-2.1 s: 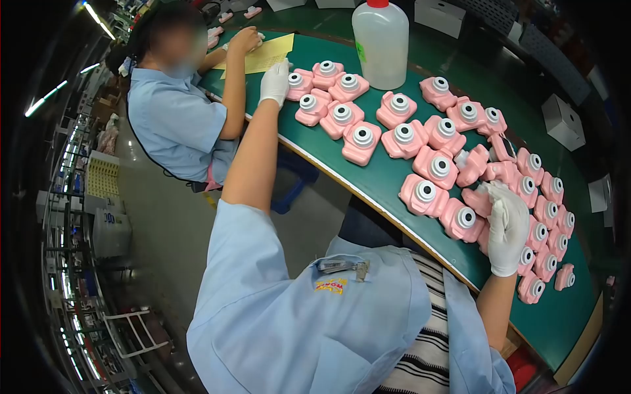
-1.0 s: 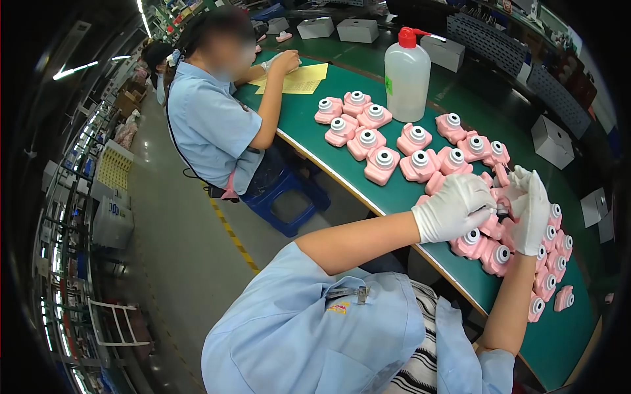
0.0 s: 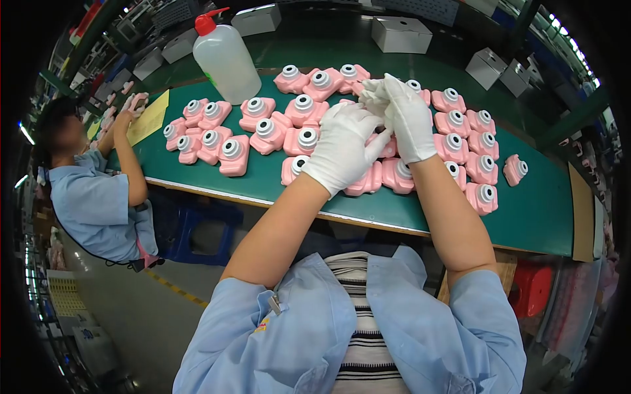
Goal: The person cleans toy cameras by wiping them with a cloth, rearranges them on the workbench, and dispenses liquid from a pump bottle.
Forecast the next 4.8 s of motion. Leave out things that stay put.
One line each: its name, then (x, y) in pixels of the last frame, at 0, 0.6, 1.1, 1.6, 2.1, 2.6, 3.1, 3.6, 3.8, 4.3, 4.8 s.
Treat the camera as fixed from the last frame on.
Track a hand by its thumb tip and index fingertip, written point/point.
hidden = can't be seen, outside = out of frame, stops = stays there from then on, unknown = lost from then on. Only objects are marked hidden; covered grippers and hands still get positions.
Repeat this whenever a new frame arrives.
white wiping cloth: (376, 98) (386, 96) (385, 94) (386, 92) (383, 90) (367, 94) (374, 89) (382, 94) stops
left hand: (384, 136)/(381, 127) (385, 138)/(383, 125) (386, 136)/(387, 119) (387, 134)/(388, 102) (386, 136)/(389, 96) (385, 146)/(400, 101) (389, 140)/(402, 100) (393, 152)/(400, 117) (395, 156)/(398, 134) (337, 129)/(342, 109) (172, 108)/(163, 82)
right hand: (390, 80)/(371, 82) (406, 75)/(385, 77) (404, 75)/(382, 79) (405, 75)/(382, 78) (401, 74)/(380, 78) (376, 86)/(365, 88) (384, 86)/(375, 84) (395, 78)/(380, 81) (390, 81)/(376, 81) (393, 75)/(373, 88) (395, 77)/(375, 88)

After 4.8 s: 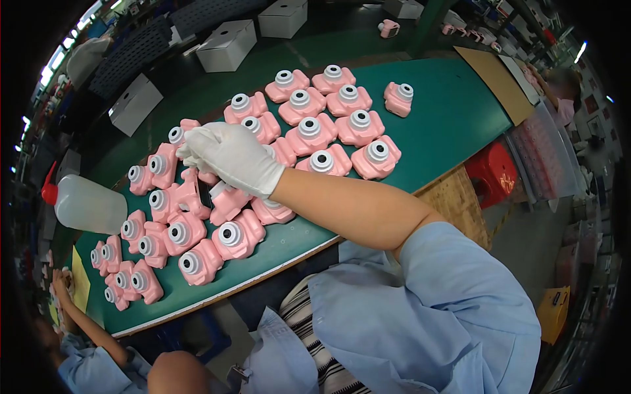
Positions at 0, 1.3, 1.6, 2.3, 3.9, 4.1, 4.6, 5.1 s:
white wiping cloth: (191, 154) (189, 155) (190, 156) (191, 156) (358, 11) (330, 6) (297, 29) (199, 187)
pink toy camera: (388, 29) (388, 29) (388, 29) (388, 29) (388, 29) (388, 29) (263, 40) (139, 306)
left hand: (77, 300)/(58, 280) (104, 279)/(101, 250) (100, 276)/(99, 252) (93, 260)/(84, 242) (227, 200)/(212, 180) (227, 199)/(211, 178) (208, 193)/(196, 175) (166, 232)/(183, 200)
right hand: (189, 134)/(186, 155) (186, 136)/(183, 157) (187, 136)/(187, 160) (187, 135)/(188, 160) (351, 4)/(354, 7) (320, 15)/(320, 13) (280, 38)/(283, 31) (189, 171)/(181, 166)

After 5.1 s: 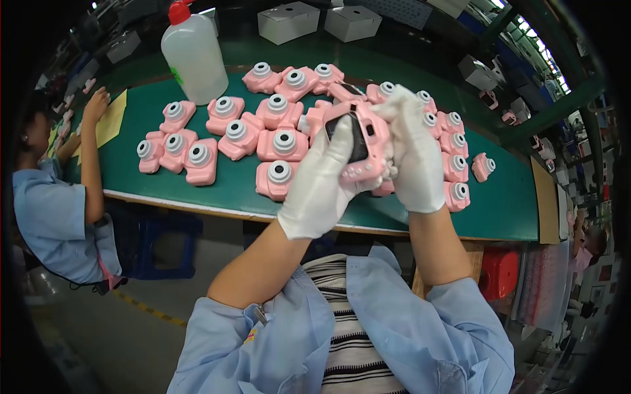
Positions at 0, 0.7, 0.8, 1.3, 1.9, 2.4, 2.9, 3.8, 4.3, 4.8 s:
white wiping cloth: (392, 118) (403, 158) (391, 160) (359, 166) (361, 178) (426, 171) (391, 180) (431, 146) (473, 79) (447, 74)
pink toy camera: (357, 143) (374, 173) (387, 196) (384, 214) (379, 236) (388, 215) (265, 116) (152, 122) stops
pink toy camera: (490, 99) (490, 99) (490, 99) (490, 99) (490, 99) (490, 99) (490, 99) (490, 99) (490, 99) (439, 47)
left hand: (345, 123)/(363, 115) (391, 195)/(388, 170) (402, 218)/(399, 181) (353, 183)/(360, 174) (382, 241)/(370, 238) (412, 227)/(415, 187) (252, 122)/(240, 93) (309, 135)/(314, 115) (337, 150)/(344, 114) (334, 151)/(339, 108)
right hand: (413, 105)/(379, 94) (394, 173)/(390, 135) (419, 163)/(384, 145) (365, 202)/(346, 173) (358, 187)/(342, 176) (414, 179)/(392, 151) (421, 170)/(388, 152) (444, 137)/(425, 128) (469, 76)/(472, 62) (437, 71)/(440, 61)

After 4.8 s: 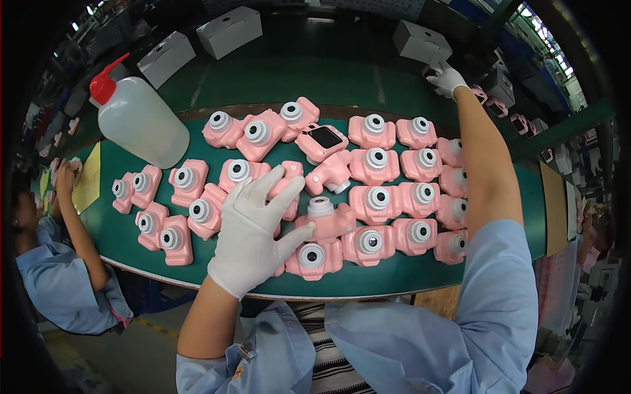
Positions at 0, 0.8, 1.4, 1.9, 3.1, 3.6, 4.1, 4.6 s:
white wiping cloth: (440, 79) (449, 307) (344, 289) (314, 337) (415, 239) (462, 80) (416, 78) (281, 261)
pink toy camera: (431, 71) (311, 242) (319, 320) hidden (126, 226) stops
pink toy camera: (478, 95) (478, 95) (478, 95) (478, 95) (478, 95) (478, 95) (408, 81) (229, 358)
left hand: (302, 229)/(300, 181) (290, 267)/(325, 229) (339, 307)/(312, 268) (321, 325)/(307, 305) (136, 241)/(131, 232) (166, 253)/(162, 237) (213, 266)/(212, 252) (280, 288)/(295, 229)
right hand: (427, 76)/(430, 64) (404, 313)/(397, 263) (314, 312)/(312, 278) (296, 356)/(280, 323) (418, 235)/(415, 205) (462, 55)/(461, 58) (409, 84)/(404, 72) (287, 297)/(264, 261)

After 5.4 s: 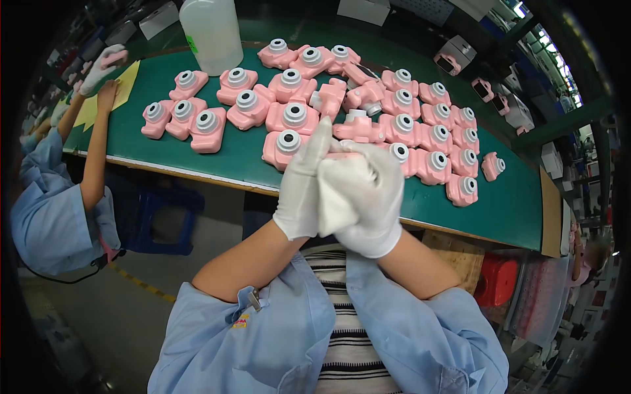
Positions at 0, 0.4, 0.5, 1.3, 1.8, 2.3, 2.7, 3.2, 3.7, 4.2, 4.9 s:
white wiping cloth: (342, 192) (391, 158) (354, 180) (426, 124) (446, 80) (412, 46) (373, 27) (334, 136) (328, 214) (339, 197) (414, 146)
pink toy camera: (340, 158) (343, 167) (332, 137) (193, 46) (175, 68) (168, 62) (168, 62) (168, 62) hidden hidden hidden
pink toy camera: (447, 64) (447, 64) (447, 64) (447, 64) (447, 64) (405, 35) outside (321, 59) (327, 152) (269, 118) (162, 71)
left hand: (324, 132)/(338, 147) (341, 172)/(335, 136) (351, 169)/(344, 137) (204, 52)/(187, 42) (169, 60)/(163, 57) (234, 92)/(237, 82) (298, 69)/(312, 59) (332, 122)/(345, 94) (316, 117)/(330, 113) (310, 110)/(302, 96) (166, 71)/(164, 62)
right hand: (326, 197)/(327, 166) (367, 168)/(358, 144) (344, 181)/(341, 149) (432, 134)/(424, 104) (451, 75)/(443, 66) (411, 39)/(418, 40) (367, 27)/(356, 19) (338, 130)/(327, 93) (319, 201)/(324, 176) (327, 188)/(310, 144) (420, 155)/(416, 128)

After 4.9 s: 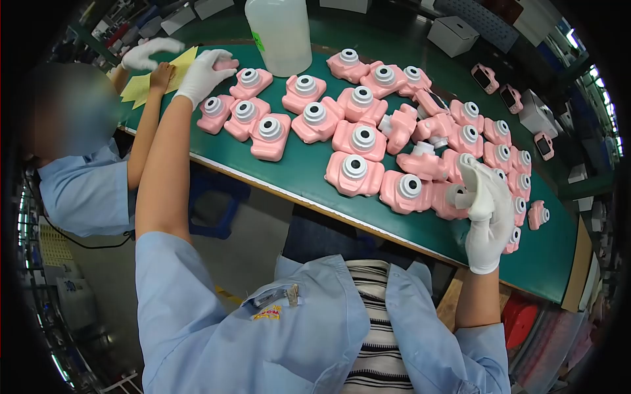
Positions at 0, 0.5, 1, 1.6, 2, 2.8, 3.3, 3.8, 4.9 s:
white wiping cloth: (471, 189) (520, 120) (475, 75) (435, 50) (373, 120) (401, 203) (438, 196) (426, 170) (471, 183)
pink toy camera: (225, 65) (241, 69) (241, 69) hidden hidden hidden hidden hidden hidden
pink toy camera: (484, 78) (484, 78) (460, 60) (385, 22) (246, 121) (354, 192) (374, 247) (385, 264) (225, 98)
left hand: (229, 65)/(227, 55) (273, 83)/(272, 72) (334, 134)/(333, 125) (321, 121)/(312, 103) (347, 121)/(355, 94) (408, 187)/(412, 160) (429, 230)/(418, 158) (425, 229)/(448, 169) (232, 111)/(233, 96)
right hand: (475, 200)/(475, 171) (527, 113)/(516, 104) (470, 61)/(472, 55) (428, 38)/(425, 32) (390, 133)/(375, 97) (400, 205)/(400, 173) (441, 201)/(434, 179) (434, 195)/(422, 174) (483, 182)/(472, 165)

